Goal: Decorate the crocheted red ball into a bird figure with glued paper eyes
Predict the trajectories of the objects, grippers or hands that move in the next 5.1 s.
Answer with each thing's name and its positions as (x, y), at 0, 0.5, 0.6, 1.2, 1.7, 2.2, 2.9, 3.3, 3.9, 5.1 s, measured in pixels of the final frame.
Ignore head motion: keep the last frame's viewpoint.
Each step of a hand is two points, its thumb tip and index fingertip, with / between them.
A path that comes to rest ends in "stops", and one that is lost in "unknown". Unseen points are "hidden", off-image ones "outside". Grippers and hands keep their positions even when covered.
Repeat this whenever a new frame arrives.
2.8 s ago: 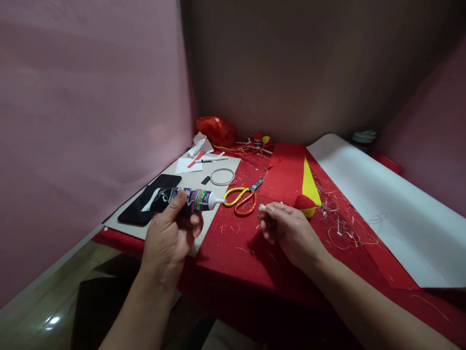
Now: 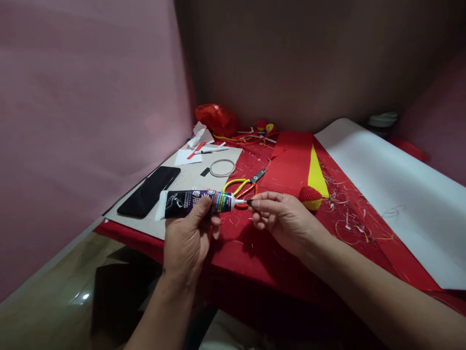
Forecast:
glue tube: (198, 203) (199, 204) (199, 203) (200, 203) (201, 204) (200, 204) (198, 204) (198, 203) (195, 203) (245, 192)
small black paper piece: (250, 202) (251, 203) (251, 203) (251, 204) (252, 204) (253, 204) (254, 204) (254, 204) (258, 200) (309, 219)
left hand: (213, 196)/(205, 203) (215, 196)/(207, 200) (216, 196)/(207, 200) (218, 196)/(209, 201) (219, 198)/(210, 203) (219, 199)/(210, 205) (218, 199)/(209, 204) (219, 197)/(209, 202) (217, 195)/(209, 202) (264, 200)/(264, 197)
right hand: (250, 203)/(255, 202) (251, 204)/(256, 202) (251, 205)/(257, 202) (251, 205)/(258, 203) (252, 204)/(259, 202) (252, 204)/(259, 201) (252, 204)/(259, 202) (253, 205)/(258, 203) (257, 201)/(263, 199) (299, 210)/(301, 198)

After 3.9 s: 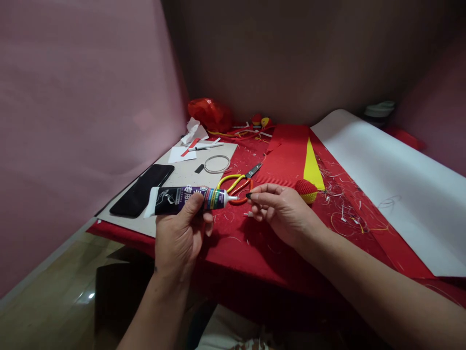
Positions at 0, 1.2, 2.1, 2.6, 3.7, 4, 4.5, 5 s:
glue tube: (189, 200) (240, 188) (232, 181) (227, 178) stops
small black paper piece: (248, 195) (287, 209) (283, 193) (289, 169) (315, 158) (320, 164) (317, 163) (318, 168)
red and yellow crocheted ball: (306, 192) (306, 192) (306, 192) (308, 190) (323, 172) (322, 176) (322, 176) (326, 178)
left hand: (207, 192)/(201, 199) (257, 195)/(256, 192) (284, 193)/(282, 198) (290, 172)/(287, 173) (313, 160)/(311, 163) (314, 165)/(314, 170) (310, 164)/(310, 170) (309, 170)/(312, 176)
right hand: (249, 196)/(256, 194) (292, 204)/(294, 192) (321, 182)/(320, 174) (306, 182)/(303, 186) (329, 167)/(323, 166) (326, 170)/(318, 169) (328, 176)/(320, 162) (322, 186)/(320, 166)

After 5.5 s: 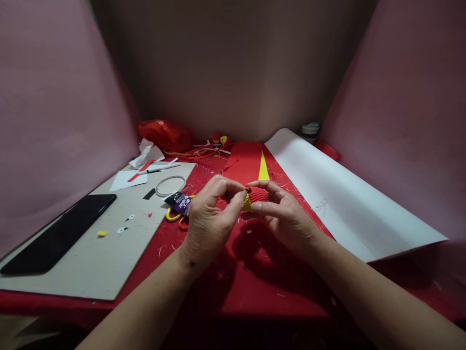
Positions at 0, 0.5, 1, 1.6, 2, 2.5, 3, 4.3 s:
left hand: (242, 191)/(245, 198) (243, 193)/(246, 199) (243, 194)/(246, 200) (242, 195)/(245, 201) (242, 195)/(246, 201) (241, 196)/(246, 202) (246, 198)/(247, 189) (247, 202)/(249, 199)

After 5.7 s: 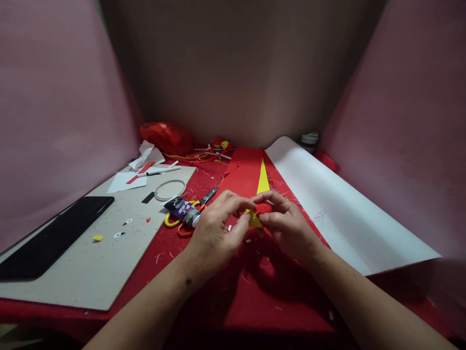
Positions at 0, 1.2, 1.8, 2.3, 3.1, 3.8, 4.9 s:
small black paper piece: (248, 211) (252, 229) stops
red and yellow crocheted ball: (259, 214) (253, 224) (251, 227) (250, 229) (253, 229) (252, 232) (251, 233)
left hand: (245, 214)/(256, 213) (244, 219)/(241, 222) (247, 224)/(240, 227) (246, 224)/(238, 227) (248, 225)/(239, 230) (246, 228)/(238, 232) (248, 230)/(240, 233)
right hand: (259, 220)/(256, 203) (254, 231)/(244, 216) (252, 234)/(243, 219) (251, 234)/(241, 220) (253, 235)/(242, 223) stops

